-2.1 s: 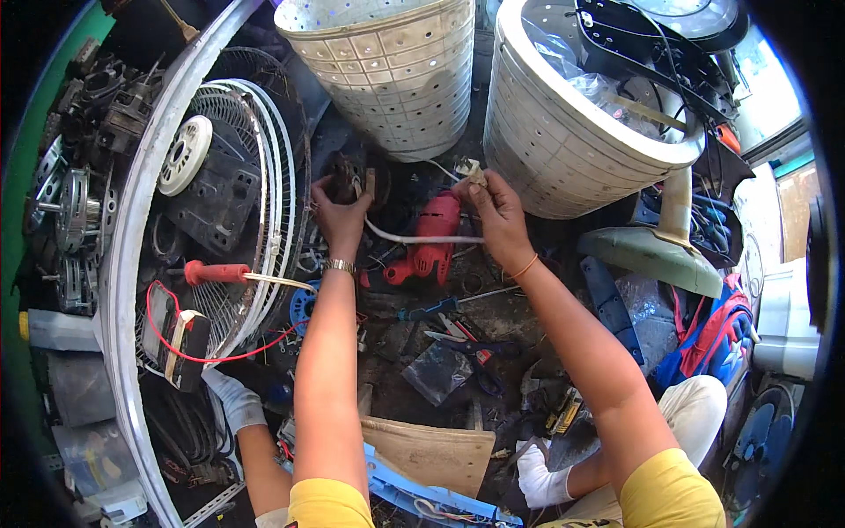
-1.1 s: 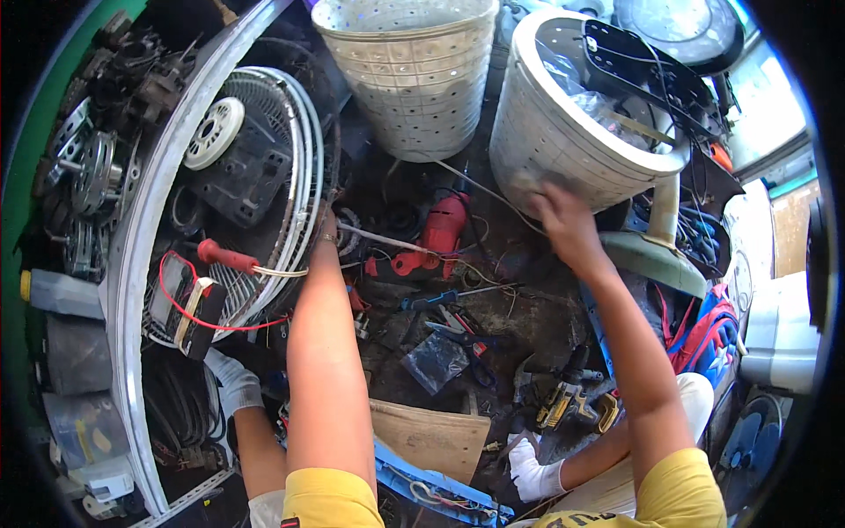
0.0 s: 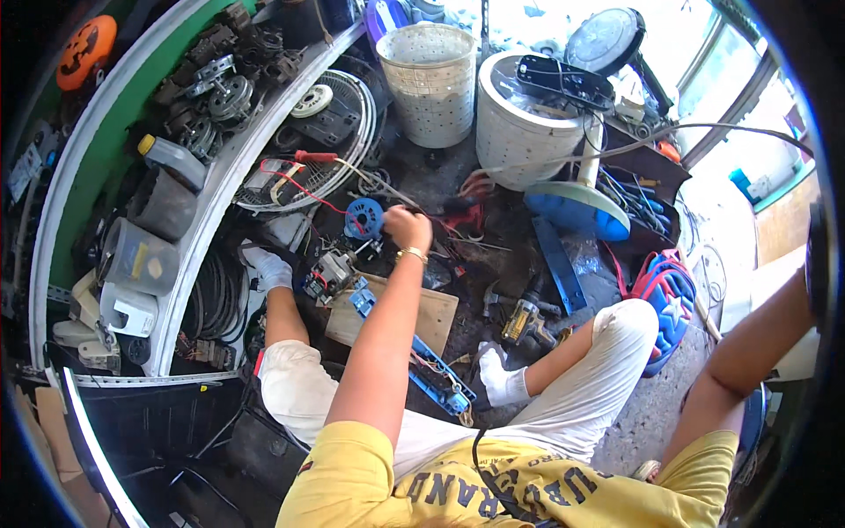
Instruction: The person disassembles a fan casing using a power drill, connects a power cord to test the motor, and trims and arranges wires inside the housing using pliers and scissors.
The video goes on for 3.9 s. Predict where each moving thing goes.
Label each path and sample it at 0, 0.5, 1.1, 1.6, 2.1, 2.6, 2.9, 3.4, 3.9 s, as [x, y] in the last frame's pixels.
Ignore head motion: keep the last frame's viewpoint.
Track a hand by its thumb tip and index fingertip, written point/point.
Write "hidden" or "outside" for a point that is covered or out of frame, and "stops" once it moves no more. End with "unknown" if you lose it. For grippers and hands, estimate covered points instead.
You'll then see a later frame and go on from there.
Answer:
white power cord with plug: [581, 157] [545, 245] [525, 218] [448, 253] [391, 227] [458, 358] [225, 461] [235, 325] [206, 344]
red-handled soldering tool: [317, 157] [317, 157] [317, 157] [298, 135] [290, 167] stops
left hand: [415, 215]/[399, 209] [495, 222]/[471, 183] [424, 198]/[412, 188] [344, 152]/[348, 152] [354, 165]/[334, 146] [338, 272]/[391, 253] [120, 421]/[122, 407] [149, 416]/[140, 416] [133, 403]/[127, 404]

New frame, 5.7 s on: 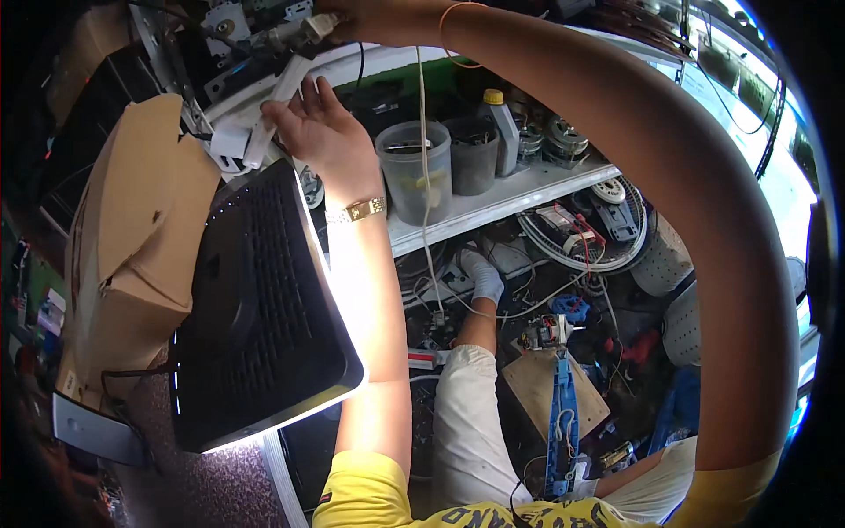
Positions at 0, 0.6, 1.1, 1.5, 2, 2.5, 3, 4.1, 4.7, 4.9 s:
white power cord with plug: [429, 257] [420, 234] [430, 228] [421, 238] [404, 250] [412, 282] [412, 282] [489, 309] [481, 296] [483, 295]
red-handled soldering tool: [590, 228] [590, 228] [590, 228] [590, 228] [590, 228] [590, 228] [590, 228] [638, 230] [625, 324] [608, 328]
white power strip: [275, 108] [291, 87] [305, 83] [299, 87] [287, 97] [282, 111] [247, 142] hidden hidden hidden
left hand: [263, 103]/[270, 87] [276, 79]/[292, 60] [313, 69]/[294, 67] [313, 72]/[277, 77] [318, 70]/[271, 74] [315, 76]/[273, 71] [296, 102]/[297, 94] [473, 315]/[474, 305] [486, 289]/[488, 286] [480, 295]/[482, 288]
right hand: [334, 30]/[328, 18] [280, 47]/[308, 24] outside [264, 38]/[260, 33] [251, 61]/[243, 60] [248, 79]/[247, 79] [298, 56]/[302, 47] [634, 247]/[626, 247] [616, 322]/[610, 322] [599, 326]/[594, 327]

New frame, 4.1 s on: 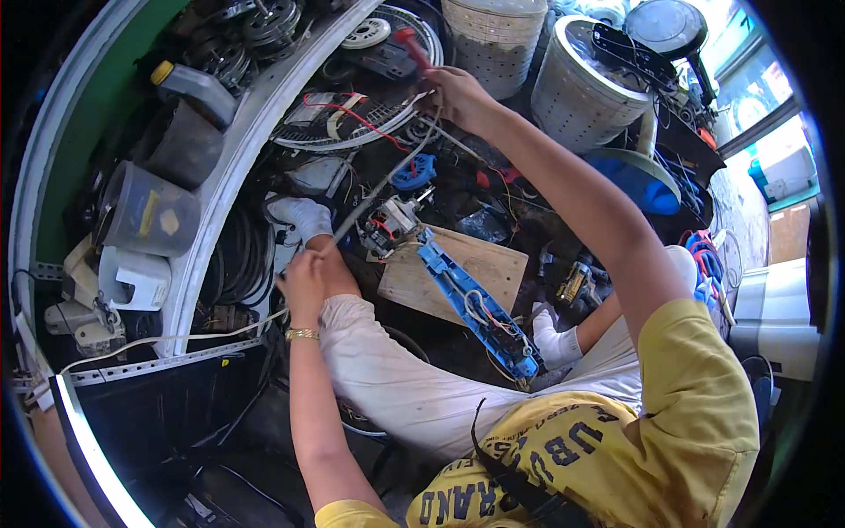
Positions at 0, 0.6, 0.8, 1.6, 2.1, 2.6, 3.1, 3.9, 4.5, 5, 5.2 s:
white power cord with plug: [317, 255] [303, 247] [306, 242] [305, 288] stops
red-handled soldering tool: [416, 53] [490, 147] [472, 164] [489, 164] stops
fan motor with blue housing: [446, 271] [446, 271] [446, 271] [446, 271] [446, 271] [446, 271] [446, 271] [446, 252] [575, 238] [625, 302] [614, 301]
left hand: [315, 266]/[310, 255] [309, 231]/[309, 226] [308, 241]/[305, 233] [395, 269]/[377, 246] [458, 317]/[434, 305] [571, 398]/[574, 378] [548, 270]/[536, 232] [378, 245]/[385, 243] [534, 257]/[528, 225] [602, 328]/[603, 300] [600, 337]/[596, 306]
right hand: [423, 74]/[416, 79] [479, 151]/[472, 154] [461, 169]/[458, 171] [510, 204]/[512, 193] [532, 321]/[526, 316] [544, 321]/[539, 311] [472, 298]/[478, 261] [390, 210]/[395, 193] [619, 209]/[582, 177] [652, 270]/[637, 249] [640, 268]/[626, 249]

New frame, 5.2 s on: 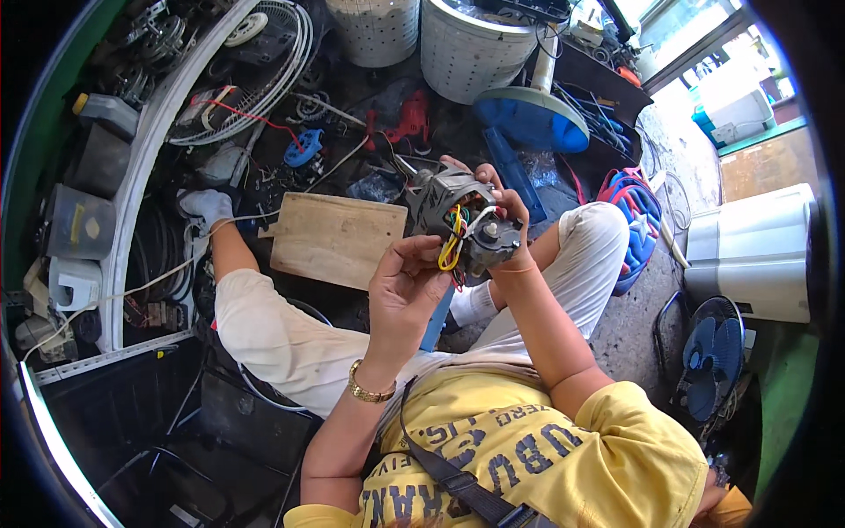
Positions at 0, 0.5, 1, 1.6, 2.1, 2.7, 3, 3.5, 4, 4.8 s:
fan motor with blue housing: [459, 231] [458, 227] [462, 228] [432, 219] [418, 214] [398, 212] [399, 213] [428, 224] [460, 222] [462, 228]
left hand: [449, 273]/[437, 239] [455, 276]/[445, 238] [474, 294]/[467, 261] [428, 253]/[405, 229] [386, 242]/[374, 233] [369, 235]/[341, 220] [369, 241]/[340, 212] [417, 265]/[404, 239] [481, 280]/[464, 236] [523, 282]/[489, 262]
right hand: [502, 193]/[480, 175] [500, 194]/[483, 180] [510, 203]/[497, 190] [459, 173]/[450, 166] [437, 169]/[432, 160] [414, 168]/[414, 159] [420, 172]/[420, 161] [468, 189]/[459, 179] [503, 194]/[493, 181] [507, 202]/[501, 191]

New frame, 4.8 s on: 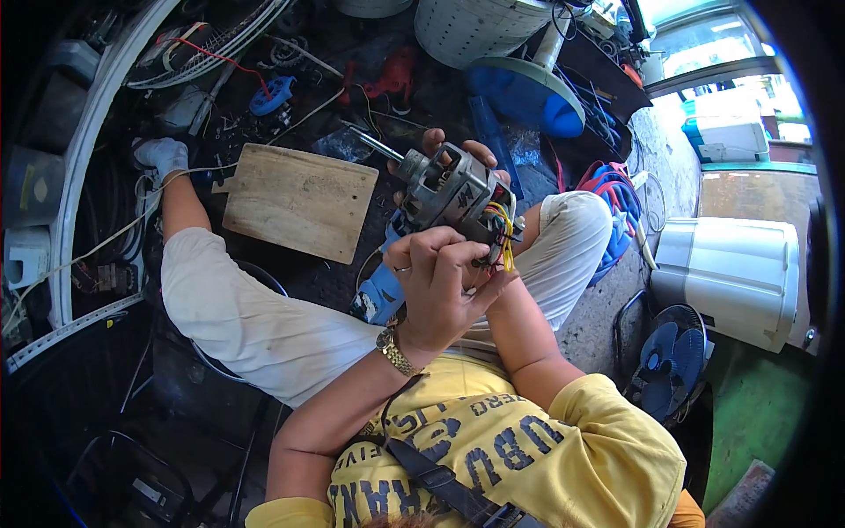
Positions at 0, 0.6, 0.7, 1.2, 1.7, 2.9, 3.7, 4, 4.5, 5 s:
fan motor with blue housing: [449, 205] [444, 214] [443, 212] [445, 214] [437, 215] [433, 209] [436, 205] [429, 191] [290, 197] [278, 193]
left hand: [507, 270]/[474, 246] [484, 273]/[491, 275] [487, 272]/[491, 276] [486, 275]/[479, 275] [491, 282]/[484, 266] [481, 259]/[475, 245] [477, 253]/[474, 243] [432, 250]/[407, 218] [331, 200]/[288, 175] [296, 200]/[299, 194]
right hand: [498, 180]/[494, 166] [504, 179]/[503, 160] [507, 182]/[506, 159] [514, 186]/[509, 162] [501, 183]/[500, 169] [502, 183]/[494, 163] [500, 181]/[494, 162] [484, 158]/[480, 142] [242, 132]/[242, 118] [220, 181]/[215, 161]

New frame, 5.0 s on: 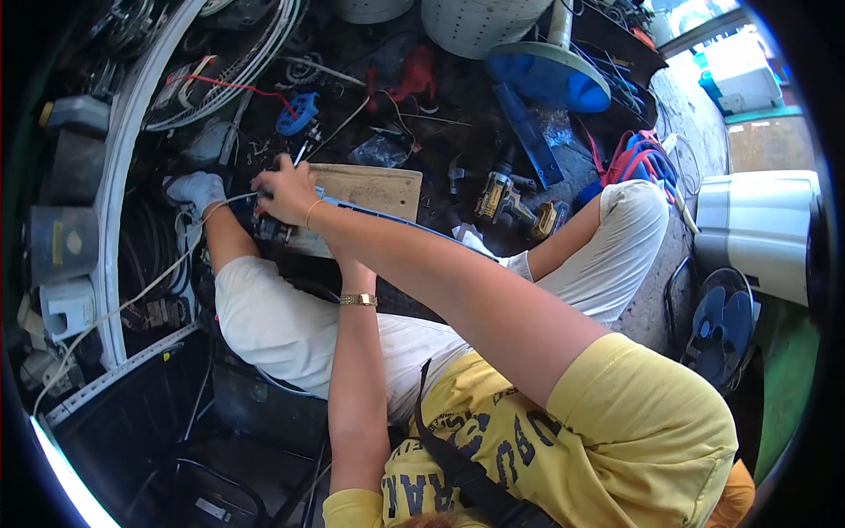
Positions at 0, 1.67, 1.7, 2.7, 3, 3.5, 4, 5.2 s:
fan motor with blue housing: [323, 209] [349, 208] [351, 207] [350, 222] [347, 221] [341, 222] [343, 220] [354, 208]
left hand: [343, 213]/[345, 207] [441, 242]/[446, 220] [441, 242]/[446, 220] [452, 250]/[457, 225] [451, 246]/[454, 225] [452, 246]/[452, 233] [454, 243]/[453, 234] [446, 228]/[442, 215]
right hand: [263, 205]/[255, 187] [507, 218]/[520, 174] [509, 213]/[522, 173] [331, 153]/[336, 152] [324, 154]/[328, 152] [323, 153]/[326, 152] [324, 150]/[316, 151] [542, 135]/[498, 127]

